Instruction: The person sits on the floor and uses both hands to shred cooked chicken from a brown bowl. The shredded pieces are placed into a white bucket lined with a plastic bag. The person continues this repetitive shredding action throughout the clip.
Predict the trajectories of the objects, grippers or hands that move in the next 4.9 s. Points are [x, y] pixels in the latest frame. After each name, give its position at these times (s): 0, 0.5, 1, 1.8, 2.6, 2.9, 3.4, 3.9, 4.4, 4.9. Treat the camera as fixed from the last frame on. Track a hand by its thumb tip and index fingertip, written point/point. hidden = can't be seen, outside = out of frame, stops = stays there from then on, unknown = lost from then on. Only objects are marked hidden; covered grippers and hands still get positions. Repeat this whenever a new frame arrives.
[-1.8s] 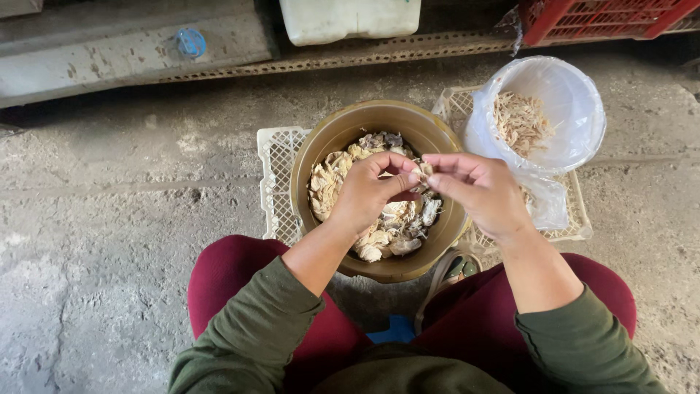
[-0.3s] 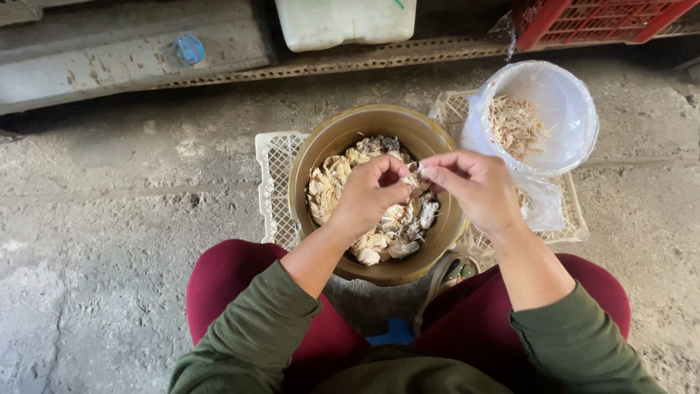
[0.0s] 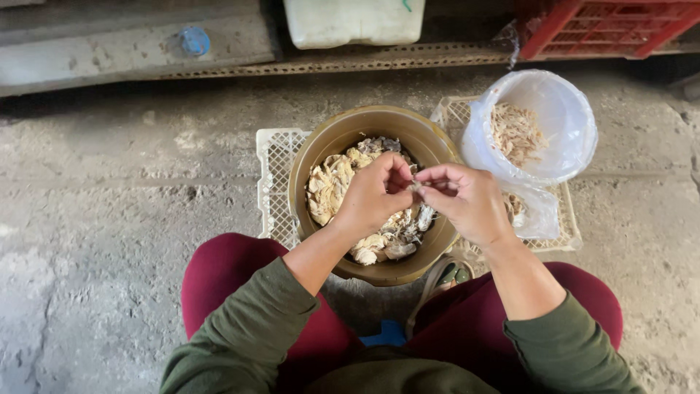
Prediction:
small cooked chicken piece: [416, 185] [420, 187] [419, 183] [419, 182] [423, 180] [424, 180] [421, 182] [420, 184] [692, 131] hidden
left hand: [413, 196]/[406, 181] [413, 191]/[416, 178] [413, 193]/[415, 192] [412, 191]/[414, 180] [414, 192]/[412, 181] [412, 185]/[412, 180] [410, 182]/[404, 184] [428, 205]/[408, 178] [402, 174]/[399, 167] [399, 175]/[397, 167]
right hand: [423, 188]/[419, 176] [436, 194]/[428, 179] [429, 185]/[426, 184] [422, 197]/[413, 167] [421, 180]/[426, 177] [429, 184]/[418, 171] [426, 185]/[413, 179] [426, 178]/[419, 177] [646, 106]/[648, 102] [506, 140]/[513, 122]

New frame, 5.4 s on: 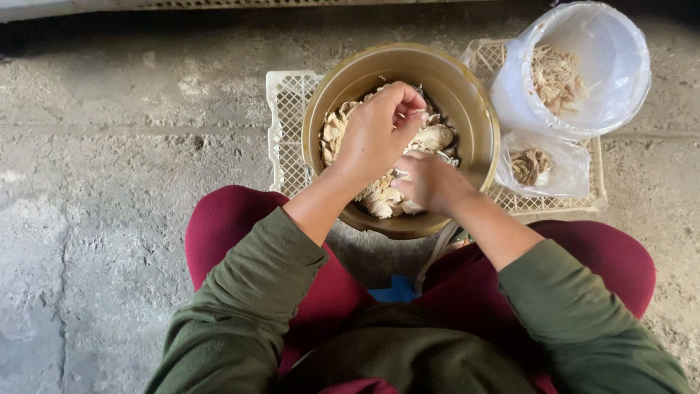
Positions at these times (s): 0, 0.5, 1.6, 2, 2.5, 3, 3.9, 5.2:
large cooked chicken chunk: [381, 208] [373, 191] [409, 121] [417, 128] [435, 111] [437, 102] [423, 116] [451, 109]
left hand: [420, 114]/[418, 107] [417, 110]/[413, 105] [410, 132]/[403, 116] [399, 126]/[416, 94] [401, 114]/[411, 109] [412, 116]/[427, 98] [413, 132]/[418, 132] [431, 137]/[427, 136]
right hand: [395, 184]/[390, 164] [380, 207]/[376, 170] [433, 119]/[437, 105] [449, 118]/[440, 107] [451, 122]/[440, 102] [443, 126]/[440, 108] [428, 139]/[427, 120] [447, 133]/[445, 122]

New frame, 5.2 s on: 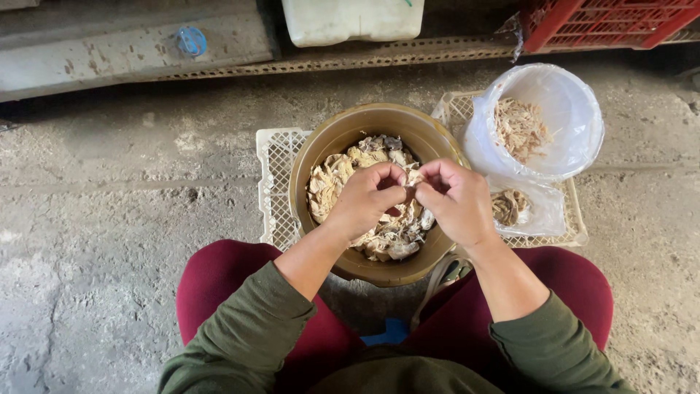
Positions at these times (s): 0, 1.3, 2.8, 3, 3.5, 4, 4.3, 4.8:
pale cooked chicken piece: hidden hidden hidden [385, 179] [412, 175] [413, 176] [416, 178] [418, 181]
left hand: [406, 192]/[403, 191] [414, 200]/[410, 197] [363, 200]/[365, 193] [394, 187]/[392, 181] [403, 186]/[403, 171] [403, 181]/[404, 173] [410, 191]/[410, 174] [410, 193]/[414, 182]
right hand: [420, 188]/[418, 178] [426, 191]/[421, 185] [649, 107]/[633, 88] [522, 142]/[521, 138] [419, 186]/[417, 178] [424, 174]/[419, 169] [429, 184]/[425, 172] [422, 189]/[423, 184]

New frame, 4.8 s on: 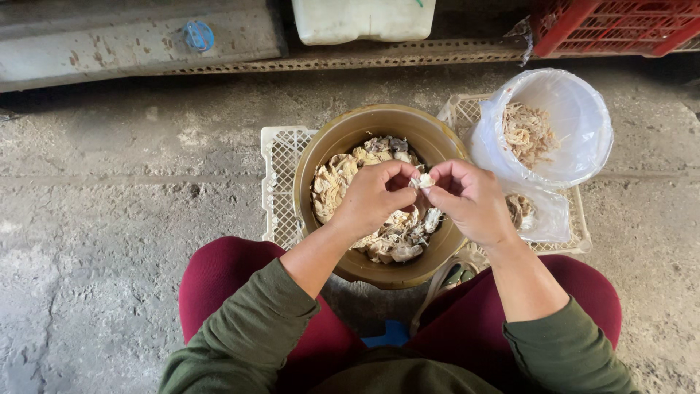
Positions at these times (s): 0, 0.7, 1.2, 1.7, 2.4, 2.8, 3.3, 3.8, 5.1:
pale cooked chicken piece: [422, 182] [412, 169] [419, 171] [417, 171] [416, 176] [415, 174] [410, 170] [413, 175] [414, 175]
left hand: [414, 193]/[418, 182] [405, 169]/[407, 170] [416, 179]/[412, 176] [414, 187]/[409, 183] [414, 186]/[415, 172] [411, 184]/[410, 171] [411, 182]/[410, 175] [411, 186]/[409, 180] [411, 187]/[408, 180]
right hand: [426, 189]/[427, 185] [454, 163]/[449, 168] [429, 187]/[431, 178] [432, 177]/[422, 167] [428, 186]/[427, 170] [429, 187]/[426, 174] [444, 164]/[442, 156] [428, 191]/[423, 185] [431, 171]/[422, 168]

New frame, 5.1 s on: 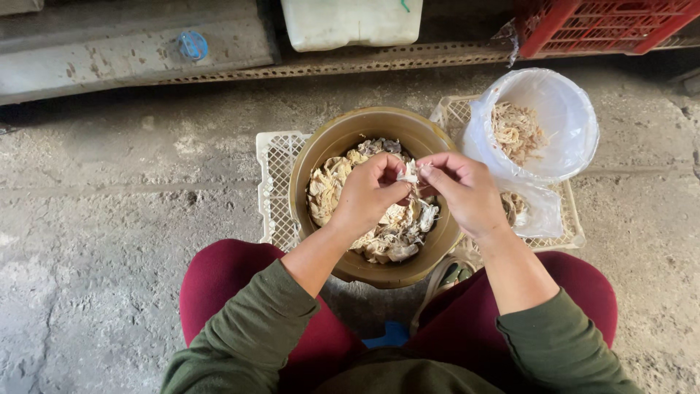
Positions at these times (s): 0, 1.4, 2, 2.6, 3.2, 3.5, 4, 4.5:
pale cooked chicken piece: [410, 173] [565, 139] hidden hidden hidden hidden hidden hidden
broad cooked chicken chunk: hidden hidden hidden [407, 167] [418, 161] [446, 143] [415, 166] [403, 162]
left hand: [408, 185]/[404, 179] [378, 158]/[389, 146] [363, 211]/[362, 196] [393, 189]/[393, 166] [399, 182]/[399, 163] [386, 166]/[382, 149] [409, 183]/[404, 169] [401, 174]/[403, 165]
right hand: [427, 169]/[418, 166] [600, 128]/[584, 124] [465, 159]/[460, 147] [407, 182]/[404, 167] [419, 168]/[418, 158] [452, 149]/[449, 138] [420, 177]/[412, 160] [432, 162]/[430, 156]

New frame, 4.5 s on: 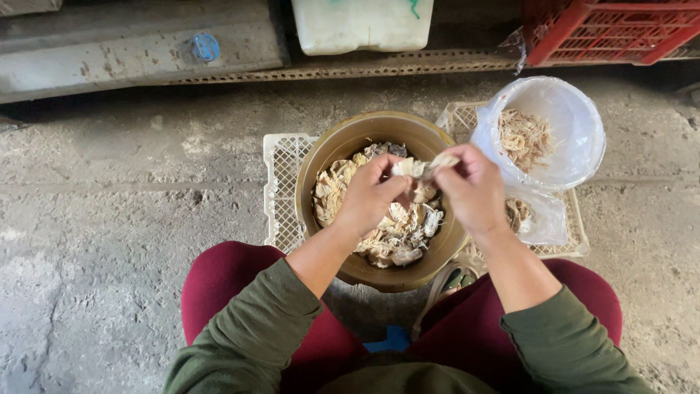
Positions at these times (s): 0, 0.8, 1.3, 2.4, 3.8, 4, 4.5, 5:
left hand: [408, 180]/[410, 172] [414, 180]/[411, 176] [418, 188]/[417, 181] [413, 178]/[412, 171] [420, 187]/[419, 186] [422, 191]/[422, 186] [415, 184]/[417, 177] [417, 191]/[418, 178]
right hand: [439, 170]/[437, 163] [446, 172]/[448, 165] [433, 187]/[430, 181] [444, 179]/[437, 168] [427, 192]/[428, 183] [457, 166]/[456, 158] [427, 186]/[422, 175] [446, 172]/[442, 166]

